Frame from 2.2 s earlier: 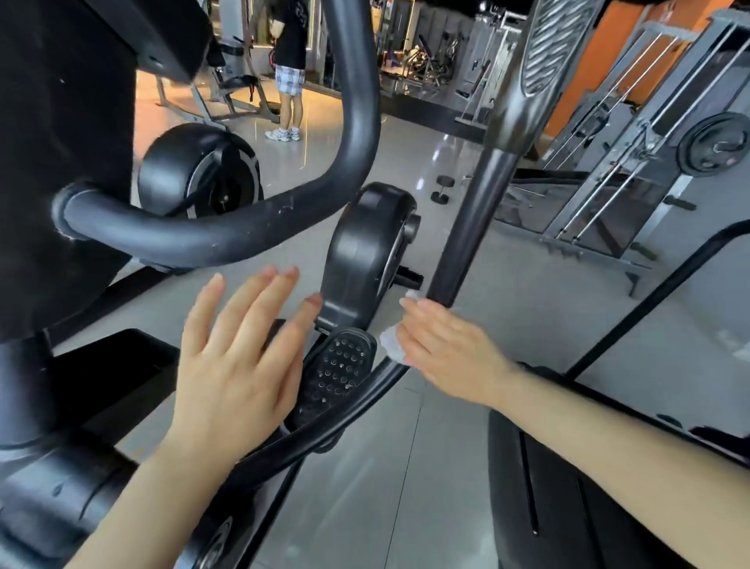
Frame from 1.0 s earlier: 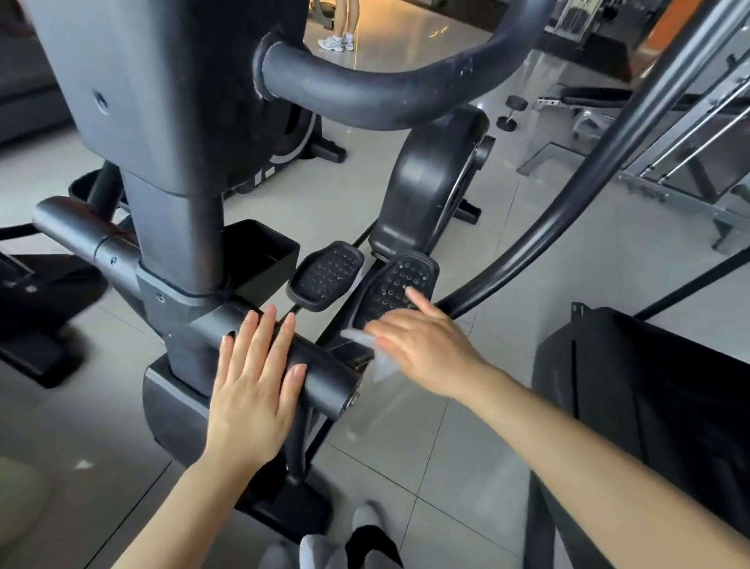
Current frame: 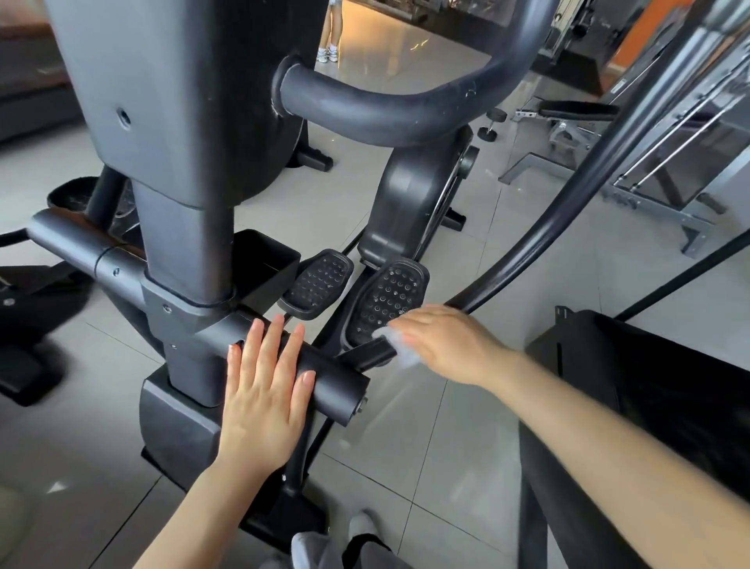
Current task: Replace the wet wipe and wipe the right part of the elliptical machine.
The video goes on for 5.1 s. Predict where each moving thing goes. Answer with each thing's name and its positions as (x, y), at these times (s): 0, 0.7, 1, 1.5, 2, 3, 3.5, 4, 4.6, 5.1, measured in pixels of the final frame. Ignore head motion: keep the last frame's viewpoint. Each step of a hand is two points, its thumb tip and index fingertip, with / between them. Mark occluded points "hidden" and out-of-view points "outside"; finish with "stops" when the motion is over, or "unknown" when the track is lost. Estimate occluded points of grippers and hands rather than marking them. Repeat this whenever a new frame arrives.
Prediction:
white wet wipe: (398, 344) (513, 264) (640, 119) (647, 109) (540, 168) (559, 260) (590, 274) (536, 209) (449, 167) (455, 149)
left hand: (305, 362)/(293, 325) (420, 309)/(413, 254) (540, 194)/(532, 135) (544, 198)/(531, 144) (449, 188)/(421, 133) (532, 259)/(529, 208) (606, 234)/(588, 251) (526, 201)/(526, 195) (450, 152)/(430, 148) (474, 124)/(465, 134)
right hand: (406, 338)/(389, 331) (534, 258)/(529, 237) (664, 70)/(672, 38) (707, 54)/(654, 56) (564, 125)/(546, 118) (570, 231)/(526, 244) (597, 259)/(584, 270) (535, 203)/(536, 179) (441, 168)/(427, 149) (424, 149)/(425, 150)

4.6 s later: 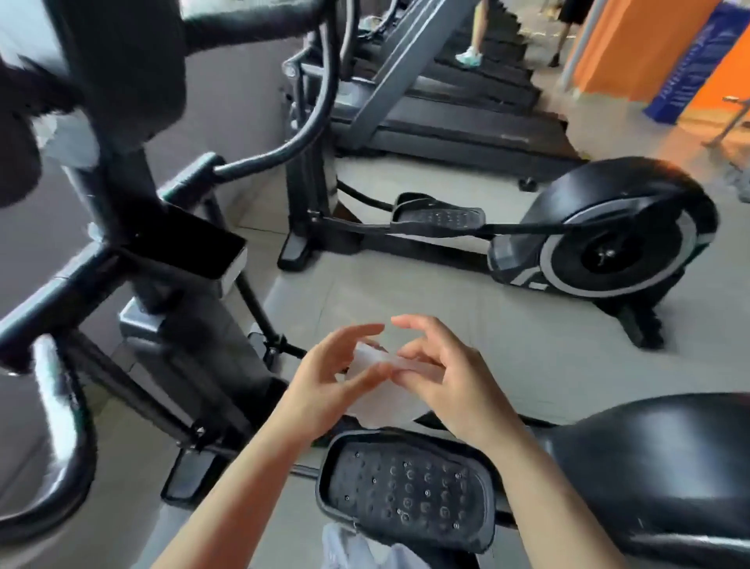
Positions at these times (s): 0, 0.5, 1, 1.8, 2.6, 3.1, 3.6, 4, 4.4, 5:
white wet wipe: (388, 385) (342, 349) hidden hidden hidden hidden hidden hidden hidden hidden
left hand: (402, 367)/(394, 332) (334, 332)/(319, 331) unknown
right hand: (387, 375)/(387, 328) (346, 312)/(346, 314) unknown

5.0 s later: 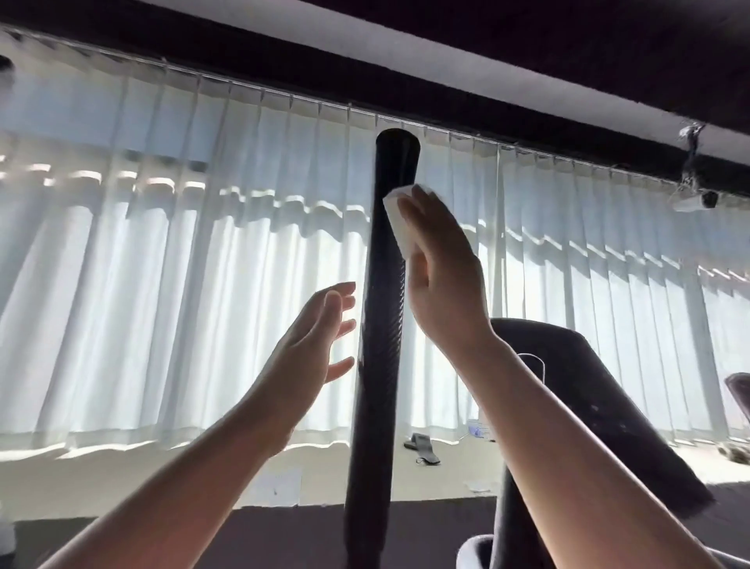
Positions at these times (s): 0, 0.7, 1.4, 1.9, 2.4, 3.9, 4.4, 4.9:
white wet wipe: (403, 218) (457, 298) (368, 522) outside outside outside outside outside
left hand: (334, 290)/(362, 277) (309, 406)/(346, 387) (277, 497)/(321, 475) outside outside outside unknown
right hand: (421, 247)/(402, 208) (445, 335)/(431, 297) (376, 527)/(360, 484) outside outside outside outside outside

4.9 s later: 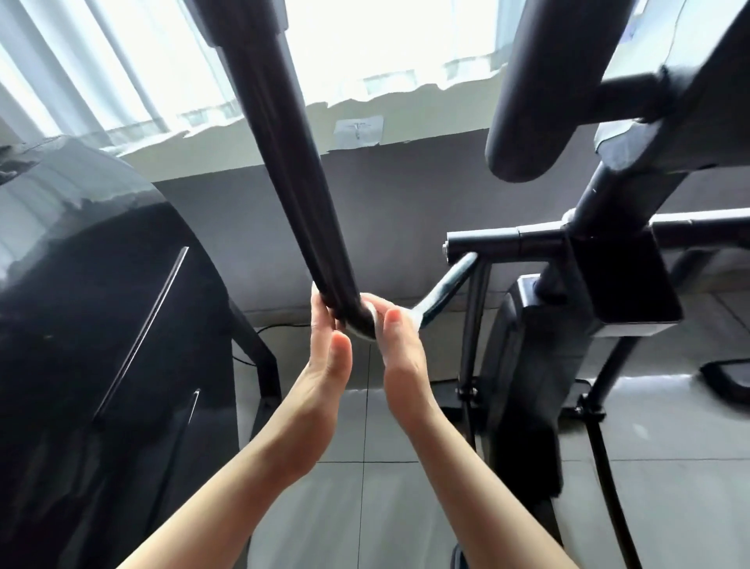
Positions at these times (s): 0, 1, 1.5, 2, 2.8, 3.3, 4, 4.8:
white wet wipe: (384, 320) (278, 148) (368, 325) hidden hidden hidden outside hidden
left hand: (332, 338)/(343, 269) (250, 288)/(262, 265) (228, 290)/(241, 282) outside unknown
right hand: (387, 308)/(349, 294) (274, 163)/(227, 121) (355, 345)/(366, 343) outside outside unknown

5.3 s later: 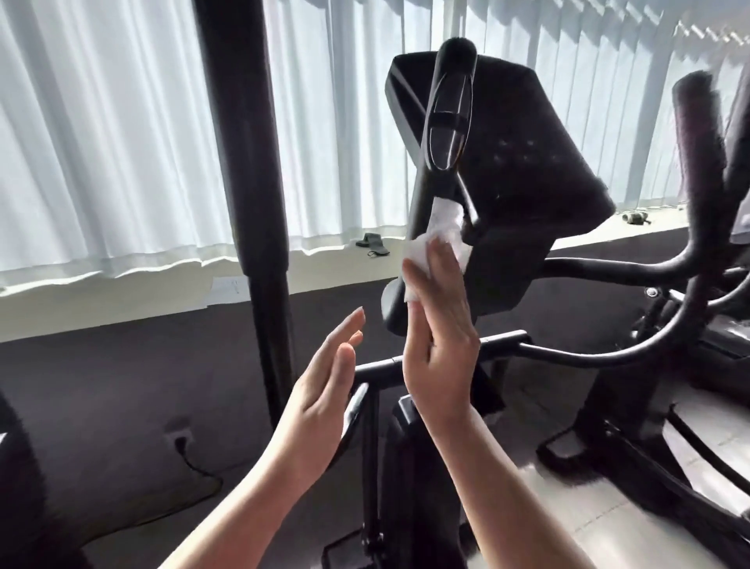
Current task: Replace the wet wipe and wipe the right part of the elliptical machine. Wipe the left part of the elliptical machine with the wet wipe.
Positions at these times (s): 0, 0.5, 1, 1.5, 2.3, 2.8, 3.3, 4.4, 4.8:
white wet wipe: (437, 248) (422, 334) (505, 224) (446, 247) outside hidden hidden hidden hidden
left hand: (359, 349)/(370, 310) (405, 333)/(403, 299) (403, 333)/(406, 301) (414, 333)/(407, 299) outside unknown
right hand: (416, 287)/(407, 261) (431, 314)/(413, 298) (533, 207)/(514, 175) (432, 292)/(418, 263) outside unknown

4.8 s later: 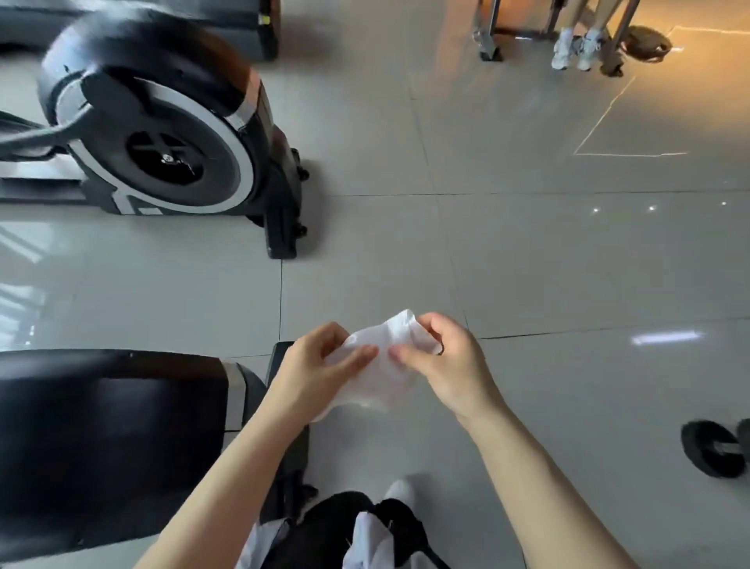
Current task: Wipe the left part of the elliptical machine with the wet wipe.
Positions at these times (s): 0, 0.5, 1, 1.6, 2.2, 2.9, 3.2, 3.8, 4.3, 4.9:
white wet wipe: (377, 361) (274, 178) (92, 94) outside outside outside outside hidden hidden hidden
left hand: (372, 344)/(348, 361) (261, 193)/(254, 190) (96, 125)/(97, 121) outside outside outside unknown
right hand: (385, 344)/(405, 347) (282, 149)/(302, 152) (54, 48)/(103, 58) outside outside outside unknown

